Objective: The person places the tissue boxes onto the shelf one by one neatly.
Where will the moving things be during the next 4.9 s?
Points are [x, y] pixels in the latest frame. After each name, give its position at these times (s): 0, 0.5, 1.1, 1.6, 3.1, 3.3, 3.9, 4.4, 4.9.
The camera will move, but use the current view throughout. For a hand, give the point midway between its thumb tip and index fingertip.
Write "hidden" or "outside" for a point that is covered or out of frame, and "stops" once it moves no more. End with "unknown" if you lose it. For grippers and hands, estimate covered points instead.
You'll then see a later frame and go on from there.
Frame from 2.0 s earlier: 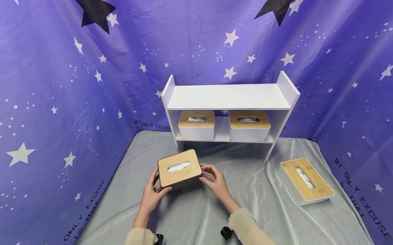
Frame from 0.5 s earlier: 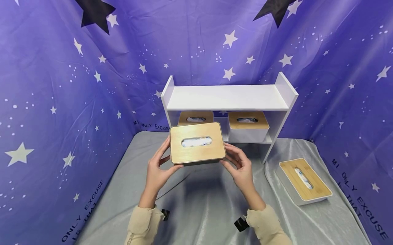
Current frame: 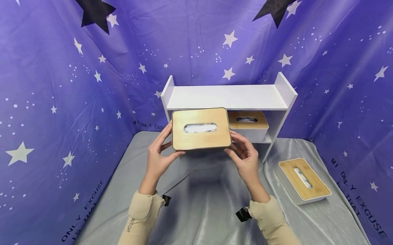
dark tissue box with wooden lid: [201, 130] [203, 113] [206, 106] [205, 104] [200, 96] [199, 95] [198, 92] stops
left hand: [180, 139] [181, 119] [186, 108] [185, 104] [176, 102] [176, 101] [176, 98] [179, 98] [186, 107]
right hand: [232, 143] [236, 124] [237, 112] [235, 109] [223, 113] [221, 113] [216, 111] [214, 112] [215, 116]

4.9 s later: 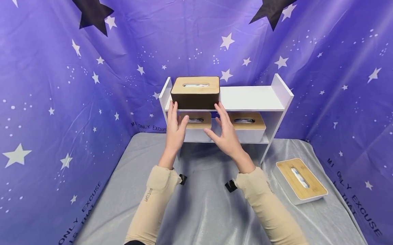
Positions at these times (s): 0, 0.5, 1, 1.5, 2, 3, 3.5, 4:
white tissue box with wooden lid: [300, 181] [300, 181] [300, 181] [300, 181] [300, 181] [301, 180] [298, 181] [289, 188]
left hand: [184, 108] [206, 124] [227, 141] [240, 151] [243, 156] [243, 161] [245, 163] [248, 171]
right hand: [213, 117] [215, 128] [235, 143] [279, 160] [326, 184] [314, 193] [317, 194] [313, 195]

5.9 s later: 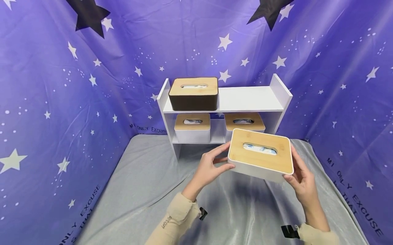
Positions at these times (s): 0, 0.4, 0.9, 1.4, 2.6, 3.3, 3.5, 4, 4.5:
white tissue box with wooden lid: [260, 154] [259, 143] [259, 127] [257, 120] [256, 112] [254, 103] [253, 101] [252, 96] [251, 93]
left hand: [236, 154] [235, 145] [233, 131] [232, 123] [233, 114] [234, 112] [232, 112] [235, 109] [235, 104]
right hand: [290, 160] [291, 149] [290, 132] [289, 122] [290, 118] [287, 108] [284, 109] [280, 107] [277, 106]

